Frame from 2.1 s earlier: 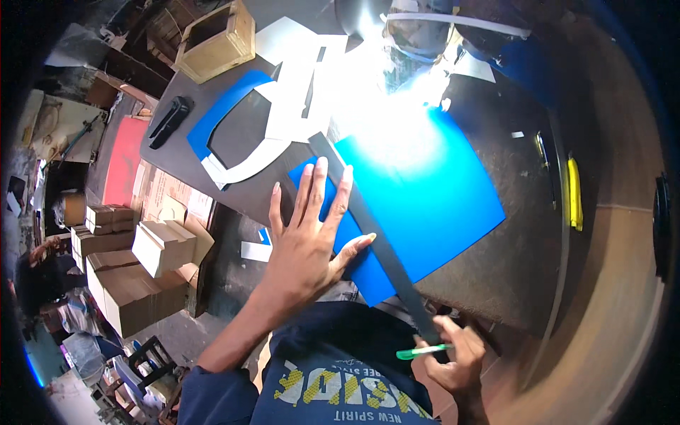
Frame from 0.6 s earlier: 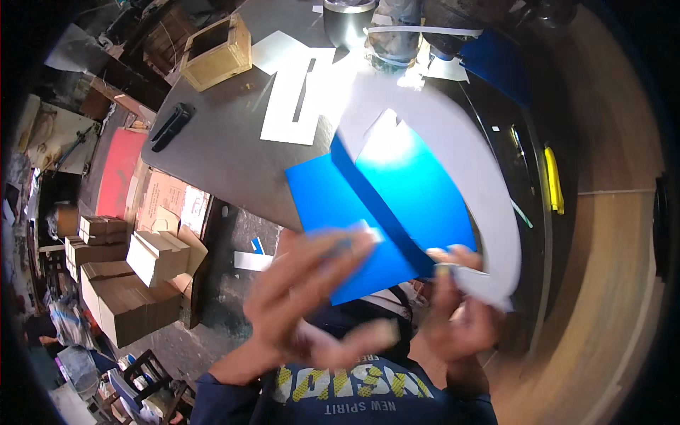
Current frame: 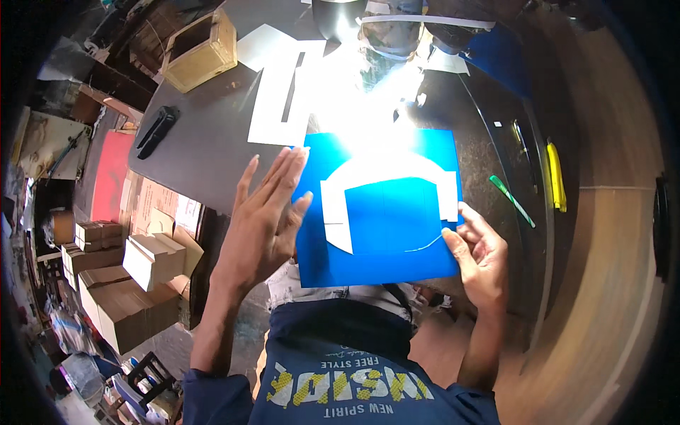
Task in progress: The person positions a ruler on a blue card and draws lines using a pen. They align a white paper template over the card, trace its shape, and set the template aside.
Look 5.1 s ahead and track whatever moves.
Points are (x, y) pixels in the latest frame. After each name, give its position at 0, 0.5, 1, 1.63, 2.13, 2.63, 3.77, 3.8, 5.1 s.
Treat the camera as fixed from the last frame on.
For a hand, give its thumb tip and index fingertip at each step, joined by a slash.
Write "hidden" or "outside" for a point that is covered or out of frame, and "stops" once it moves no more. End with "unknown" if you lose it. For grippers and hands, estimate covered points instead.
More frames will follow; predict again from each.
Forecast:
left hand: (313, 206)/(305, 154) (344, 268)/(331, 180) (338, 269)/(327, 180) (339, 265)/(323, 170) (340, 266)/(322, 168) (340, 260)/(329, 189) (332, 257)/(328, 186) (332, 258)/(328, 187) (330, 267)/(331, 193)
right hand: (448, 231)/(455, 200) (436, 234)/(445, 202) (436, 233)/(445, 203) (435, 232)/(445, 201) (437, 231)/(445, 202) (438, 232)/(448, 202) (437, 237)/(449, 213) (437, 237)/(449, 213) (437, 233)/(442, 195)

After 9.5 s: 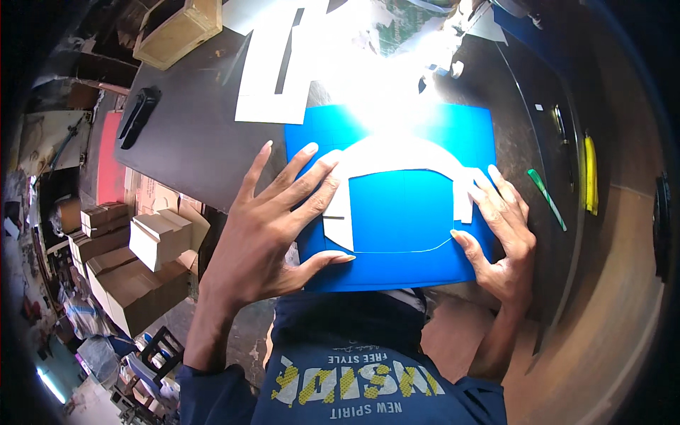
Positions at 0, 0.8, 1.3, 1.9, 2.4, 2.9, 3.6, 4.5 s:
left hand: (340, 262)/(338, 180) (342, 257)/(335, 176) (339, 253)/(335, 173) (339, 253)/(328, 174) (346, 254)/(318, 163) (341, 254)/(322, 171) (350, 249)/(329, 172) (351, 260)/(333, 183)
right hand: (460, 230)/(470, 187) (458, 224)/(469, 182) (457, 223)/(467, 181) (455, 223)/(467, 181) (456, 225)/(466, 183) (456, 223)/(465, 182) (460, 224)/(470, 182) (550, 190)/(555, 197)

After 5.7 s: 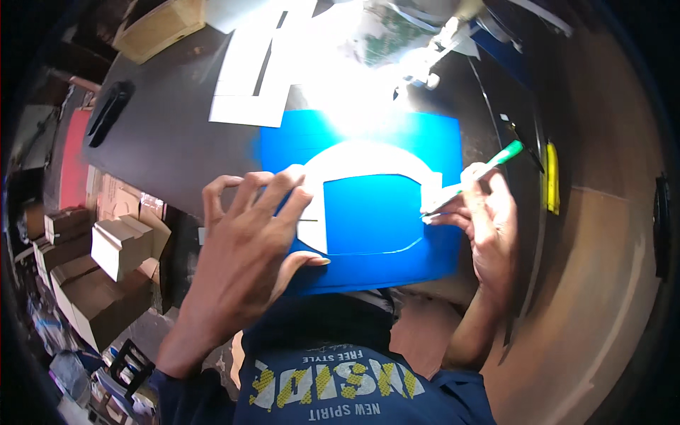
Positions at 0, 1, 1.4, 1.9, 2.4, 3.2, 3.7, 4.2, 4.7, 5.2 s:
arched white and blue template: (369, 159) (369, 156) (370, 156) (376, 156) (375, 154) (194, 88) (192, 88) (200, 81) (267, 105) (252, 113)
green pen: (475, 177) (419, 176) (420, 173) (418, 250) (420, 251) (491, 233) (496, 302) (350, 397) (490, 237) (468, 182)
white slotted paper template: (255, 66) (255, 66) (255, 66) (255, 66) (255, 66) (255, 66) (255, 66) (255, 66) (326, 85) (310, 93)
left hand: (312, 252)/(302, 193) (320, 256)/(306, 196) (320, 258)/(308, 194) (314, 256)/(307, 195) (313, 254)/(306, 197) (183, 170)/(169, 127) (178, 168)/(167, 126) (186, 167)/(174, 121) (266, 208)/(242, 130) (240, 182)/(209, 123)
right hand: (471, 174)/(461, 170) (347, 179)/(360, 173) (350, 179)/(361, 172) (358, 251)/(368, 244) (356, 251)/(364, 245) (465, 229)/(468, 222) (472, 313)/(429, 308) outside (459, 234)/(468, 220) (476, 199)/(484, 189)

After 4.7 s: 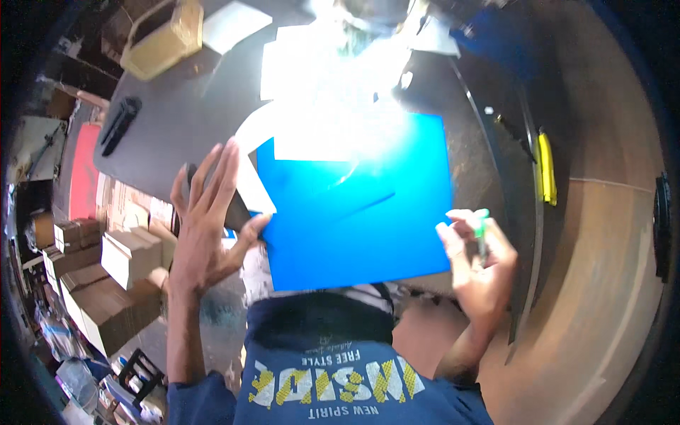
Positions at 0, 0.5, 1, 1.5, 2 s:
arched white and blue template: (260, 122) (247, 131) (254, 133) stops
green pen: (481, 234) (456, 182) (472, 187) (473, 180) (555, 381)
white slotted paper template: (308, 101) (293, 109) stops
left hand: (262, 215)/(237, 146) (237, 191)/(208, 140) (216, 164)/(202, 127) outside (260, 53)/(251, 76)
right hand: (444, 230)/(452, 216) (463, 197)/(470, 187) (471, 165)/(487, 157) (475, 170)/(486, 161) unknown

